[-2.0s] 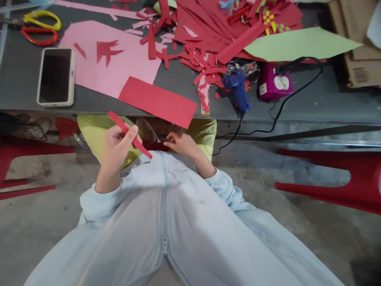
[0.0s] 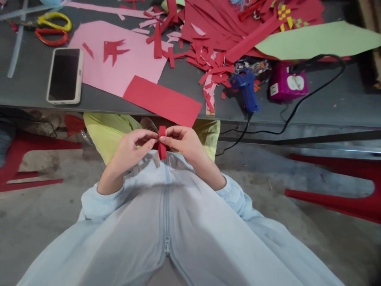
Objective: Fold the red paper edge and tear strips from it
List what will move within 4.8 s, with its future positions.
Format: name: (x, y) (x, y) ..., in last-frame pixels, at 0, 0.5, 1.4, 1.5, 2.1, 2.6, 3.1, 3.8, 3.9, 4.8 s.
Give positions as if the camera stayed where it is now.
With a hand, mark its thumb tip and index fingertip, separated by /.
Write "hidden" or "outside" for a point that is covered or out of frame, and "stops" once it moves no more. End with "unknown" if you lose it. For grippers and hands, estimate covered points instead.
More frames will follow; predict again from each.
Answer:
narrow red paper strip: (162, 142) (156, 148) (168, 137) (172, 135) (175, 133) (174, 142) (167, 149) (168, 149) (167, 149) (162, 149)
left hand: (156, 142)/(159, 140) (156, 138)/(155, 143) (167, 151)/(162, 158) (169, 151)/(163, 157) (169, 150)/(161, 157) (168, 143)/(166, 146) (169, 141)/(166, 144) (162, 138)/(164, 139) (161, 139)/(163, 140) (158, 136)/(160, 138)
right hand: (157, 139)/(163, 139) (158, 136)/(160, 136) (174, 122)/(174, 128) (181, 118)/(180, 125) (187, 115)/(186, 121) (177, 121)/(180, 129) (169, 129)/(168, 134) (165, 134)/(167, 137) stops

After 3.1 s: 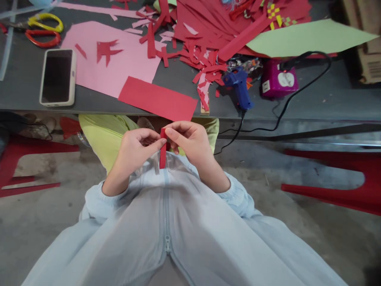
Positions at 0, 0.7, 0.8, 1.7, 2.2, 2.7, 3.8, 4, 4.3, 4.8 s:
narrow red paper strip: (163, 149) (164, 148) (163, 149) (159, 149) (160, 148) (159, 148) (197, 140) (197, 139) (189, 138) (188, 134)
left hand: (165, 141)/(162, 143) (157, 138)/(159, 139) (157, 138)/(159, 139) (154, 136)/(156, 138) (157, 135)/(158, 136) (157, 135)/(158, 137) (177, 127)/(170, 133) unknown
right hand: (164, 128)/(164, 134) (160, 133)/(162, 136) (160, 135)/(162, 137) (159, 134)/(160, 137) (162, 132)/(162, 135) (162, 133)/(162, 135) (204, 123)/(203, 127) (203, 122)/(202, 126) (196, 122)/(194, 125) (194, 117)/(193, 122)

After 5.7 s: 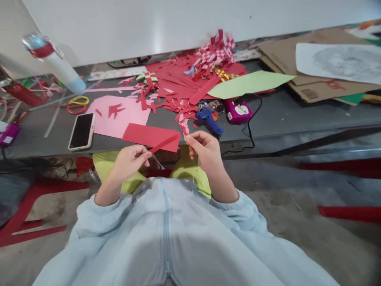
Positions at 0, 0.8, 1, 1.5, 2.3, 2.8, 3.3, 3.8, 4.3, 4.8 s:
left hand: (152, 154)/(147, 162) (135, 98)/(134, 103) (134, 115)/(135, 117) (141, 157)/(147, 154) (149, 167)/(154, 164) (151, 147)/(150, 141) (150, 143)/(152, 142) (135, 151)/(136, 144) (134, 150)/(134, 145) (132, 150)/(131, 143)
right hand: (186, 137)/(189, 142) (187, 135)/(188, 140) (182, 139)/(184, 142) (180, 151)/(181, 151) (168, 148)/(166, 147) (172, 138)/(168, 141) (160, 139)/(160, 141) (153, 142)/(152, 145) (151, 143)/(152, 145) (140, 143)/(143, 146)

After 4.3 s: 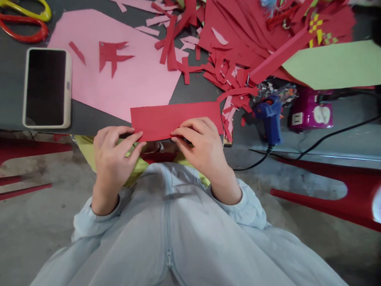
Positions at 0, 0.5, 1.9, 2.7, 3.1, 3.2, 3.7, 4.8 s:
red rectangular paper sheet: (176, 121) (170, 120) (162, 118) (169, 117) stops
left hand: (142, 142)/(143, 134) (141, 143)/(141, 133) (159, 157)/(153, 134) (146, 162)/(154, 145) (150, 157)/(152, 138) (150, 157)/(151, 138) (149, 155)/(148, 135) (157, 155)/(153, 142)
right hand: (173, 136)/(171, 136) (154, 133)/(156, 135) (156, 128)/(160, 135) (154, 129)/(160, 134) (154, 129)/(160, 134) (154, 129)/(160, 134) (169, 130)/(174, 136) (170, 130)/(176, 135)

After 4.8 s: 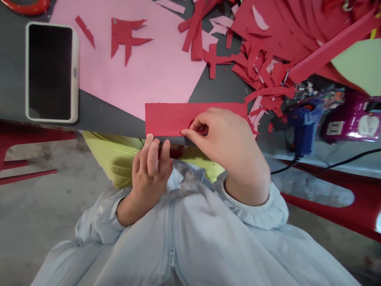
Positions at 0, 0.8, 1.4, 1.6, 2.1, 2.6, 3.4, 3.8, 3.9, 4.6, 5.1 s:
red rectangular paper sheet: (195, 118) (195, 117) (196, 117) (196, 117) (197, 118) (195, 118) (180, 119) stops
left hand: (169, 156)/(166, 142) (170, 153)/(175, 136) (174, 156)/(185, 131) (176, 155)/(186, 132) (178, 152)/(195, 134) (181, 161)/(178, 136) (180, 155)/(182, 134) (178, 154)/(184, 135) (177, 155)/(188, 136) (179, 154)/(180, 132) (176, 157)/(174, 133)
right hand: (186, 130)/(191, 136) (186, 128)/(191, 135) (203, 127)/(207, 135) (202, 126)/(207, 135) (201, 127)/(207, 136) (198, 129)/(203, 135) (201, 131)/(205, 139) (201, 129)/(206, 138) (201, 130)/(205, 139) (201, 130)/(205, 141) (185, 128)/(188, 135)

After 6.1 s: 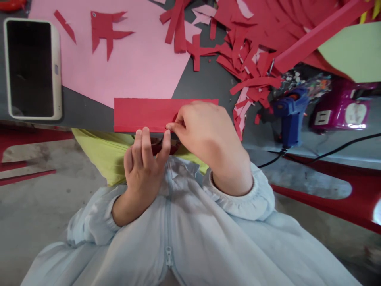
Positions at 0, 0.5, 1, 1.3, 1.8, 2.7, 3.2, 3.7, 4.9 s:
left hand: (159, 151)/(170, 133) (161, 152)/(174, 133) (165, 150)/(165, 127) (166, 148)/(176, 128) (173, 151)/(180, 128) (174, 150)/(191, 130) (178, 150)/(192, 129) (176, 149)/(204, 129) (187, 146)/(207, 125)
right hand: (171, 122)/(176, 131) (187, 125)/(192, 134) (192, 125)/(197, 134) (190, 124)/(196, 132) (189, 122)/(192, 129) (205, 125)/(208, 132) (206, 123)/(208, 131) (207, 123)/(208, 131) (219, 127)/(215, 128)

